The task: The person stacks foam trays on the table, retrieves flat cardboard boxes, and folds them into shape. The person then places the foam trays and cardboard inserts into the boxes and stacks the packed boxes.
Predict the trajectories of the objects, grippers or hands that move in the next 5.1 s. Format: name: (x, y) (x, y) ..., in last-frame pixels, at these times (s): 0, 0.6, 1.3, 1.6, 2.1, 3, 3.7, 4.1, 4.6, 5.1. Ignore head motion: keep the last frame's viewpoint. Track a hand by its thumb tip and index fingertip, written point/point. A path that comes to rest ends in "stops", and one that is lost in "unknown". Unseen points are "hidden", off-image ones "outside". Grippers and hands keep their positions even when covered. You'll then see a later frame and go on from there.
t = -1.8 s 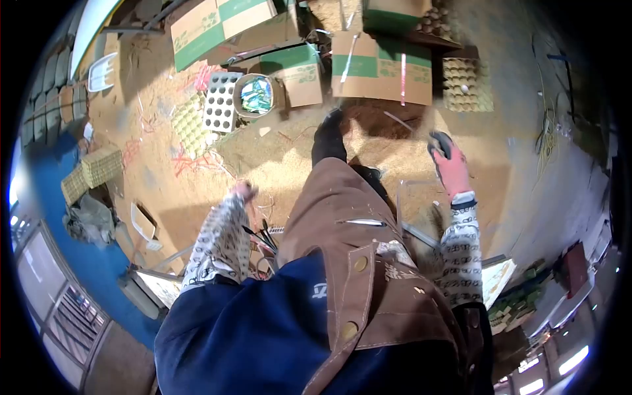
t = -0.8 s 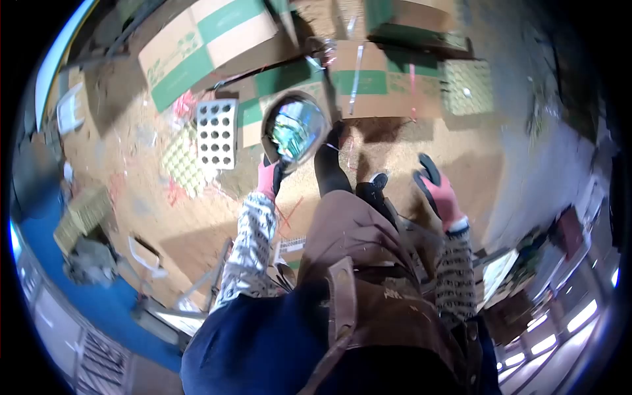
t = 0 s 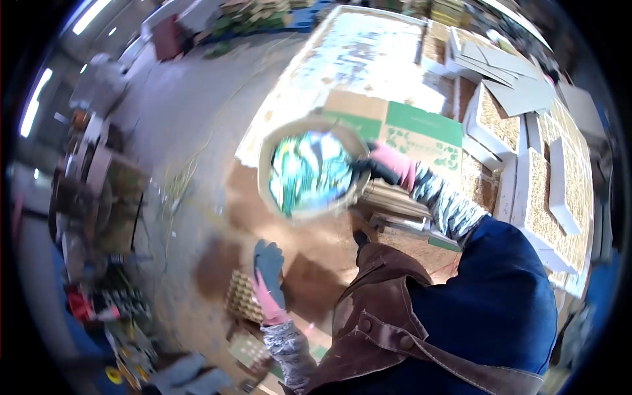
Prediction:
round tub of cards: (311, 170) (395, 79) stops
green and brown cardboard box: (395, 136) (395, 136) (385, 135) (388, 154) (394, 158) (409, 93) (420, 111) (388, 89) (392, 117) (399, 113)
left hand: (266, 263)/(266, 246) (320, 153)/(311, 141) (319, 138)/(316, 127) (317, 94)/(316, 86) (289, 106)/(286, 96) (318, 107)/(338, 90) (340, 80)/(357, 78) (333, 66)/(358, 50) (348, 83)/(355, 66) (373, 62)/(374, 60)
right hand: (355, 163)/(351, 155) (420, 86)/(425, 86) (437, 184)/(443, 183) (437, 182)/(445, 180) (434, 178)/(444, 174) (514, 109)/(515, 107) (493, 95)/(515, 98) (391, 101)/(383, 81) (433, 107)/(455, 129) (564, 203)/(567, 226)

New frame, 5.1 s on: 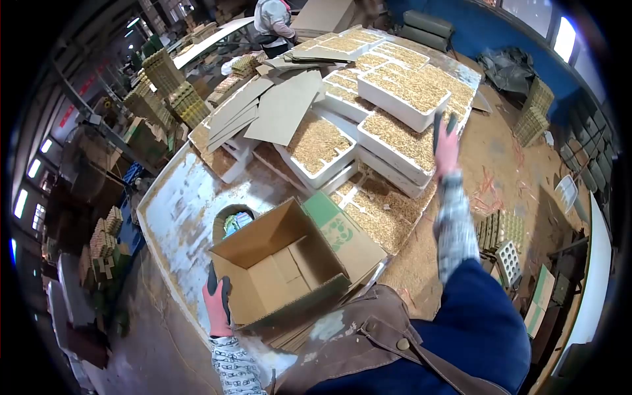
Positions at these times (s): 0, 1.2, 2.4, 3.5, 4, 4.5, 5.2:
green and brown cardboard box: (278, 269) (254, 287) (304, 283) (280, 276) (229, 255) (192, 276) (187, 277)
green and brown cardboard box: (346, 237) (346, 237) (346, 237) (346, 237) (346, 237) (346, 237) (280, 287)
white foam tray with husks: (403, 94) (274, 254) (301, 282) hidden hidden hidden hidden
cardboard insert sheet: (286, 109) (286, 109) (298, 121) (263, 290) (208, 289) (180, 287) (180, 281)
left hand: (224, 281)/(219, 272) (238, 290)/(227, 279) (228, 245)/(226, 237) (265, 316)/(248, 295) (191, 300)/(196, 289) (239, 337)/(224, 335) (263, 338)/(240, 331)
right hand: (429, 123)/(446, 120) (296, 244)/(287, 212) (321, 127)/(322, 126) (313, 246)/(309, 223) (267, 222)/(265, 221) (200, 260)/(203, 254) (346, 264)/(346, 243)

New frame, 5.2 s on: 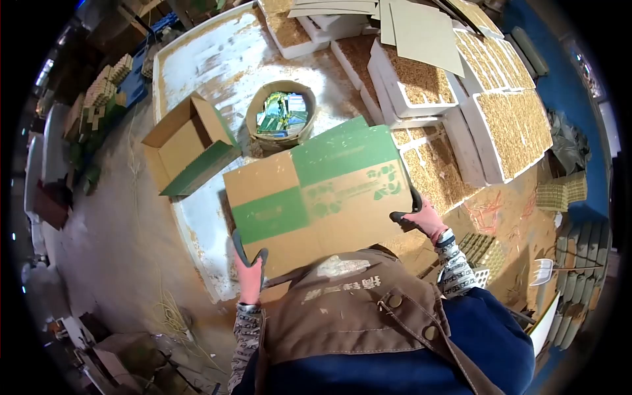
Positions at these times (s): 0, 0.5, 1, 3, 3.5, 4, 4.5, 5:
green and brown cardboard box: (318, 202) (375, 193) (310, 174) (312, 243) (323, 192) stops
white foam tray with husks: (509, 133) (509, 133) (509, 133) (364, 168) (325, 186) (336, 184) (336, 184) hidden
cardboard insert sheet: (427, 36) (427, 36) (427, 36) (427, 36) (427, 36) (383, 46) (279, 111) (320, 203)
left hand: (266, 253)/(239, 235) (317, 330)/(300, 281) (311, 250)/(309, 214) (255, 181)/(255, 162) (252, 204)/(241, 174) (294, 102)/(280, 93) (293, 209)/(303, 189) (261, 238)/(251, 211)
right hand: (399, 211)/(404, 189) (483, 139)/(483, 119) (350, 199)/(330, 174) (447, 199)/(445, 169) (388, 172)/(401, 159) (390, 90)/(391, 77) (408, 174)/(384, 153) (424, 166)/(415, 137)

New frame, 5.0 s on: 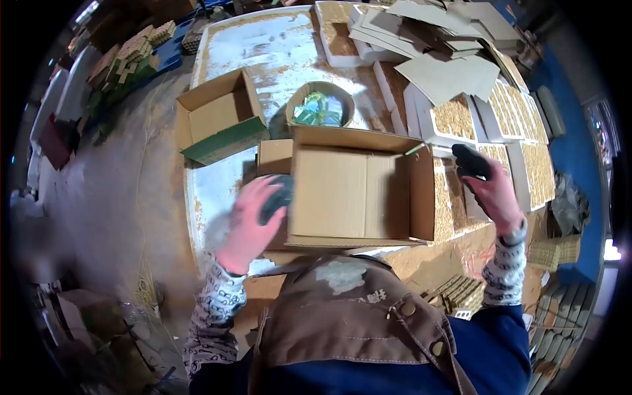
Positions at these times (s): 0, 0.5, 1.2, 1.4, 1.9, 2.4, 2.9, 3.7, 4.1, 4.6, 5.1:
green and brown cardboard box: (357, 188) (331, 151) (214, 98) stops
green and brown cardboard box: (309, 187) (309, 187) (309, 187) (309, 187) (341, 189) (372, 221) (374, 182) (355, 195) (337, 175) (344, 177) (338, 220)
white foam tray with husks: (449, 120) (449, 120) (449, 120) (449, 120) (449, 120) (449, 120) (449, 120) (449, 120) (449, 120) (451, 122) (386, 161)
cardboard insert sheet: (351, 193) (318, 153) hidden hidden hidden hidden hidden hidden hidden hidden hidden
left hand: (286, 213)/(285, 184) (270, 168)/(272, 149) (171, 147)/(175, 143) (173, 145)/(176, 143) (304, 226)/(283, 199) (346, 280)/(332, 255) (345, 209)/(326, 185) (310, 197)/(307, 164) (288, 159)/(278, 137) (297, 160)/(291, 138) (285, 160)/(292, 147)
right hand: (445, 182)/(442, 157) (392, 160)/(389, 149) (249, 88)/(252, 90) (259, 83)/(259, 85) (326, 203)/(329, 180) (344, 189)/(343, 169) (407, 166)/(400, 140) (431, 209)/(445, 200) (456, 130)/(461, 147) (484, 154)/(474, 147) (440, 183)/(436, 159)

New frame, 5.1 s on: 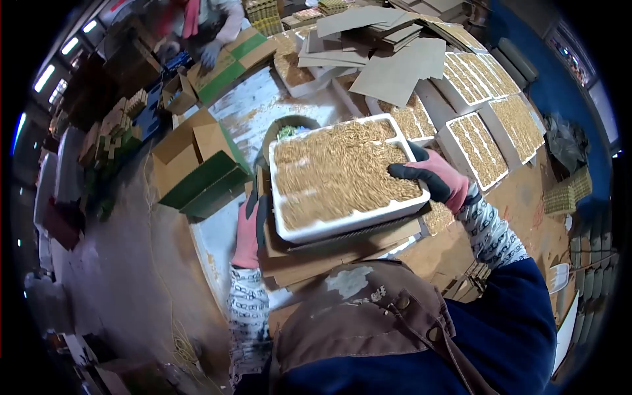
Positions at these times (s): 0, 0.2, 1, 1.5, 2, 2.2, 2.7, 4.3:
green and brown cardboard box: (331, 240) (336, 207) (331, 221) (331, 221) (331, 221) (330, 216) (334, 212) (179, 150)
green and brown cardboard box: (346, 255) hidden hidden hidden hidden hidden hidden (378, 204)
white foam tray with husks: (346, 178) (340, 200) (331, 220) (331, 220) hidden hidden hidden hidden
cardboard insert sheet: (393, 75) (393, 75) (390, 76) (399, 80) (315, 206) (323, 216) (326, 218) hidden
left hand: (262, 202)/(266, 190) (274, 208)/(270, 196) (258, 148)/(253, 146) (293, 131)/(286, 126) (283, 239)/(264, 203) (272, 249)/(249, 223) (300, 233)/(276, 220) (316, 306)/(309, 265)
right hand: (396, 181)/(388, 160) (388, 193)/(389, 172) (404, 88)/(412, 89) (422, 109)/(426, 93) (369, 225)/(355, 228) (372, 231)/(356, 224) (363, 187)/(361, 181) (471, 133)/(451, 128)

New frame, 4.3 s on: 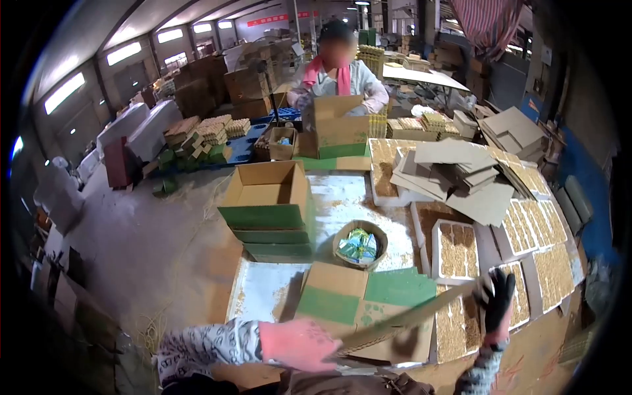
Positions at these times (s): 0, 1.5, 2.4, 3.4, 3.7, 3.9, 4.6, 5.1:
green and brown cardboard box: (405, 318) (363, 300) (365, 334) (374, 309) (382, 308) stops
white foam tray with husks: (456, 326) (456, 326) (396, 273) (378, 312) (379, 312) (379, 312) (379, 312) hidden
cardboard insert sheet: (481, 203) (481, 203) (481, 203) (481, 203) (481, 203) (474, 203) (481, 222) (383, 306)
left hand: (325, 368)/(335, 338) (315, 283)/(311, 270) (332, 270)/(342, 268) (332, 275)/(333, 266) (367, 253)/(358, 239) (362, 251)/(359, 241) (357, 320)/(368, 300) (340, 306)/(344, 290)
right hand: (498, 281)/(485, 274) (438, 295)/(451, 289) (441, 288)/(441, 269) (413, 317)/(425, 309) (474, 210)/(502, 209) (483, 218)/(494, 218) (487, 243)/(491, 231) (443, 304)/(442, 287)

